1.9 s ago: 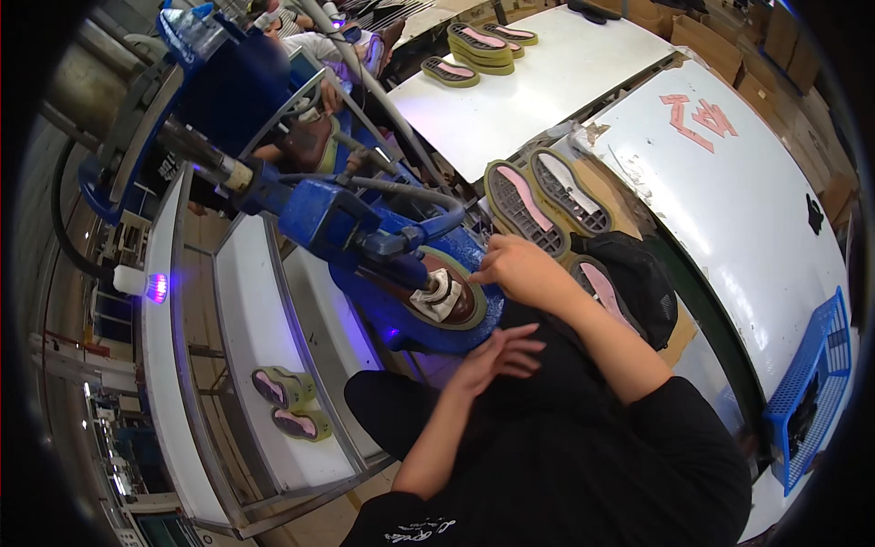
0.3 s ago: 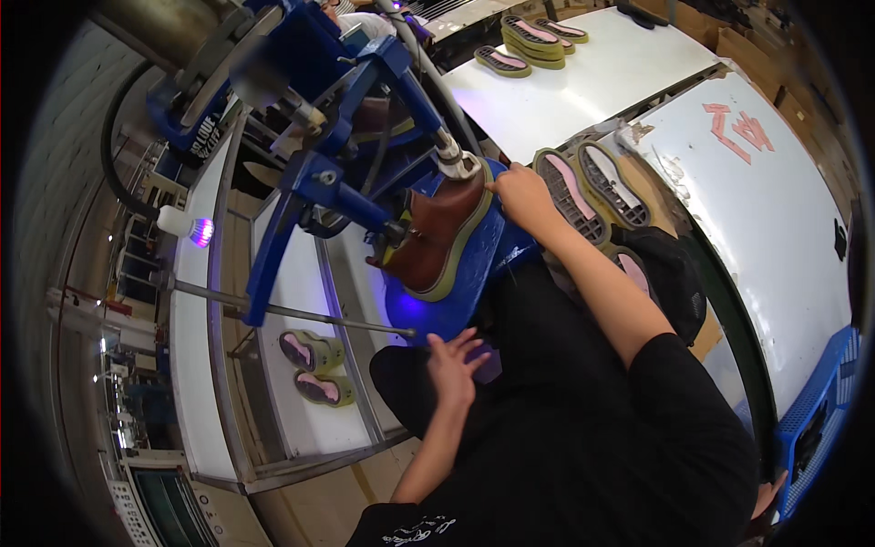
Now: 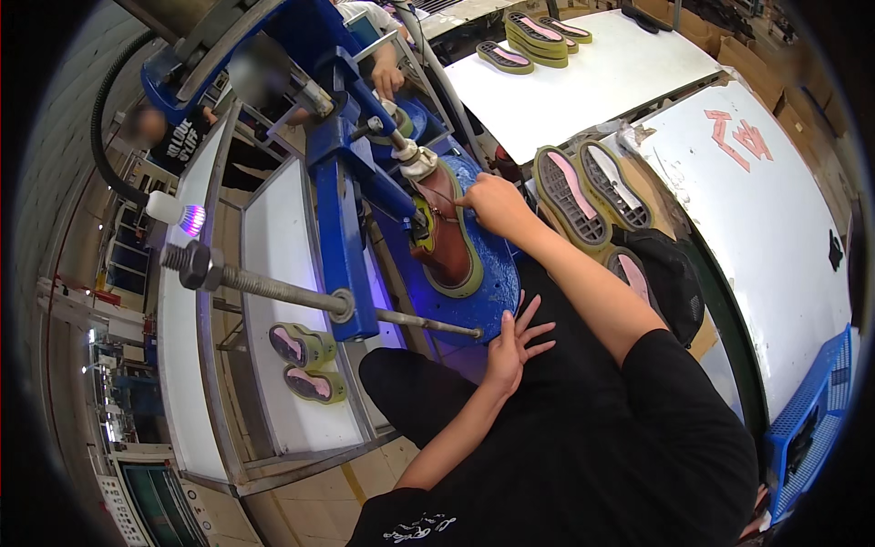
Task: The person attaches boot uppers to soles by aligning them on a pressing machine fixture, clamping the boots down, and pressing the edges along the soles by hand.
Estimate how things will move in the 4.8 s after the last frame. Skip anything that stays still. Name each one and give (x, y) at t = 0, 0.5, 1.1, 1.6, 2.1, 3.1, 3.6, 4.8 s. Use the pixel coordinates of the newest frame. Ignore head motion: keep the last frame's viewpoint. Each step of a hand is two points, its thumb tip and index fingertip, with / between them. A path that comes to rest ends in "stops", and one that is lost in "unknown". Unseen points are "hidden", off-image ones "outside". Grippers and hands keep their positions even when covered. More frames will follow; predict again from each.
brown boot with yellow last: (440, 230) (440, 230) (440, 230) (440, 230) (440, 230) (440, 230) (440, 230) (363, 250)
thin white marking pen: (440, 196) (462, 229) (436, 197) (433, 199) (435, 220) hidden hidden hidden
blue rotating press fixture: (481, 280) (480, 272) (489, 273) (484, 278) (483, 280) (486, 255) (468, 272) (468, 272)
left hand: (502, 312)/(520, 296) (508, 312)/(523, 295) (476, 336)/(500, 344) (478, 338)/(497, 349) (480, 337)/(498, 349) (483, 335)/(496, 348) (461, 330)/(482, 338) (361, 245)/(348, 245)
right hand: (473, 204)/(463, 204) (501, 247)/(477, 242) (479, 205)/(461, 199) (470, 208)/(456, 203) (471, 222)/(454, 214) (480, 302)/(481, 290) (522, 282)/(514, 267) (432, 249)/(427, 233)

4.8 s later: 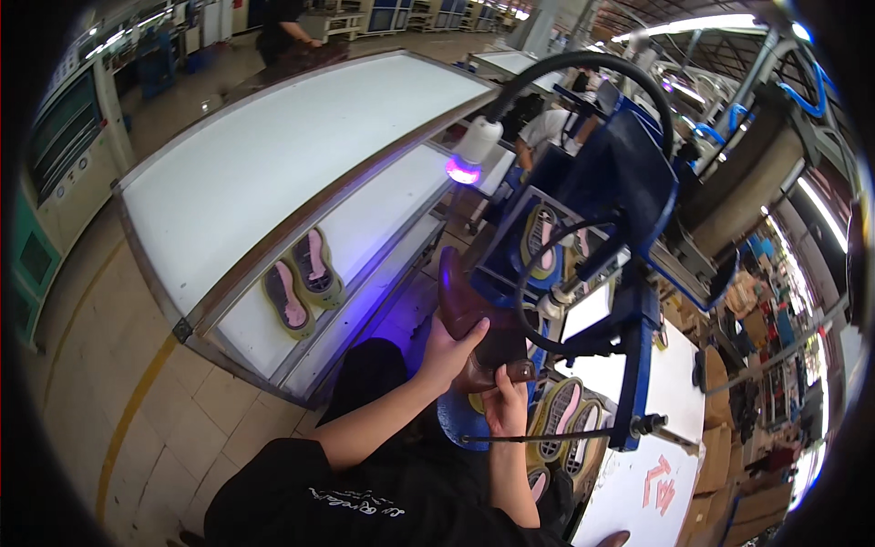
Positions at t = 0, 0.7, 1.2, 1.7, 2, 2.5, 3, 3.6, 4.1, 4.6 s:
brown boot with yellow last: (476, 321) (394, 254) (411, 226) (390, 314) (230, 222) (161, 174) stops
brown boot with teal last: (614, 540) (614, 540) (614, 540) (614, 540) (614, 540) (614, 540) (614, 540) outside (614, 481) (589, 321)
thin white marking pen: hidden hidden (531, 518) (438, 436) (473, 468) (536, 516) outside hidden hidden hidden
blue rotating press fixture: (472, 410) (472, 410) (472, 410) (472, 410) (472, 410) (472, 410) (472, 410) (472, 410) (493, 399) (494, 403)
left hand: (484, 322)/(465, 300) (391, 249)/(429, 235) (401, 226)/(414, 217) (358, 351)/(367, 324) (198, 309)/(200, 300) (192, 302)/(209, 304) (272, 344)/(288, 306) (440, 327)/(445, 315) (409, 374)/(408, 360) (341, 386)/(335, 376)
right hand: (501, 371)/(504, 356) (546, 424)/(536, 403) (528, 506)/(543, 477) (401, 378)/(440, 339) (239, 227)/(263, 187) (186, 224)/(197, 215) (619, 522)/(618, 484) outside (620, 489)/(624, 490) (588, 327)/(595, 339)

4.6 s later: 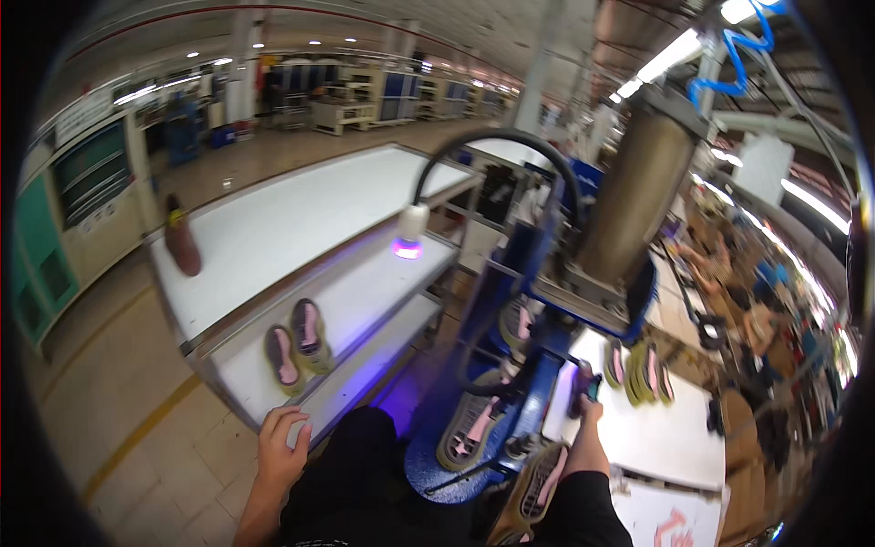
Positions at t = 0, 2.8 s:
brown boot with teal last: (582, 388) (463, 532)

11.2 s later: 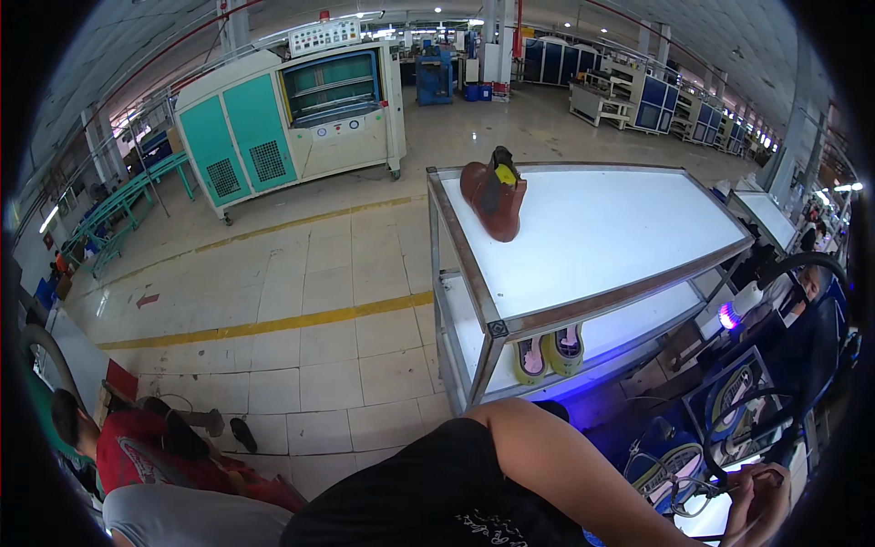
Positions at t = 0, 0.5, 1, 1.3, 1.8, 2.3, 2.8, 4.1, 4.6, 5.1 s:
eyeglasses: (677, 490) (665, 523) (673, 479) (686, 483) (683, 525) (693, 525) outside hidden hidden hidden
right hand: (751, 482)/(758, 466) (749, 486)/(755, 469) (741, 498)/(755, 480) (747, 501)/(758, 491) outside/(745, 539) unknown

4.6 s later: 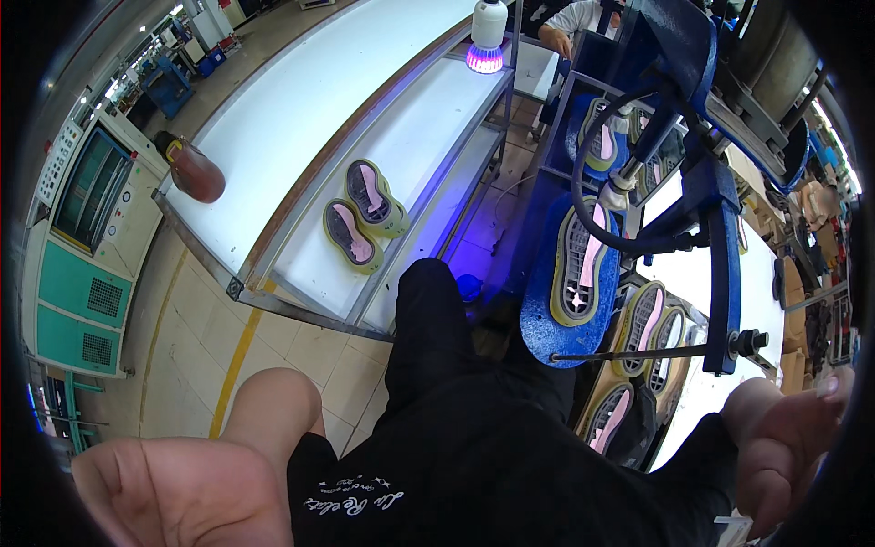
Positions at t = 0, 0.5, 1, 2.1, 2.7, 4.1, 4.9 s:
brown boot with yellow last: hidden hidden (689, 495) (691, 461) (600, 267) (574, 236) (572, 238)
thin white marking pen: hidden hidden (672, 412) hidden hidden (566, 275) hidden
olive sole with pink insert: (578, 261) (578, 261) (578, 261) (575, 261) (563, 273) hidden hidden

